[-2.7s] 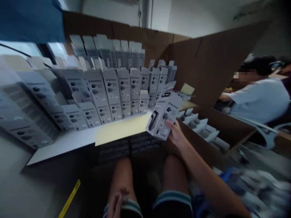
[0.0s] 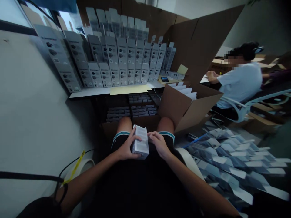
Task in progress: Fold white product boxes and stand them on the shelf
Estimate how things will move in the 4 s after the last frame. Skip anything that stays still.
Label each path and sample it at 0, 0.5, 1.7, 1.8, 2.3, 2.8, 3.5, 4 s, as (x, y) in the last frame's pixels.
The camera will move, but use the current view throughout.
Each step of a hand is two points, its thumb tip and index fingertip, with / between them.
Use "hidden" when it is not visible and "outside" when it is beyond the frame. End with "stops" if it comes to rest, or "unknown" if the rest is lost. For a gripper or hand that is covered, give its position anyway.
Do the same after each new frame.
white printed product box: (141, 142) (138, 141) (137, 139) (137, 140) (138, 142) (138, 144) (139, 137) (142, 133)
left hand: (141, 156)/(141, 141) (141, 152)/(140, 138) (140, 150)/(139, 137) (140, 150)/(139, 136) (141, 153)/(140, 138) (142, 154)/(140, 139) (141, 156)/(139, 140) (141, 153)/(130, 127)
right hand: (150, 136)/(151, 138) (146, 145)/(142, 146) (144, 149)/(141, 148) (143, 151)/(140, 147) (142, 147)/(141, 147) (142, 146)/(140, 148) (140, 156)/(145, 129) (142, 153)/(146, 127)

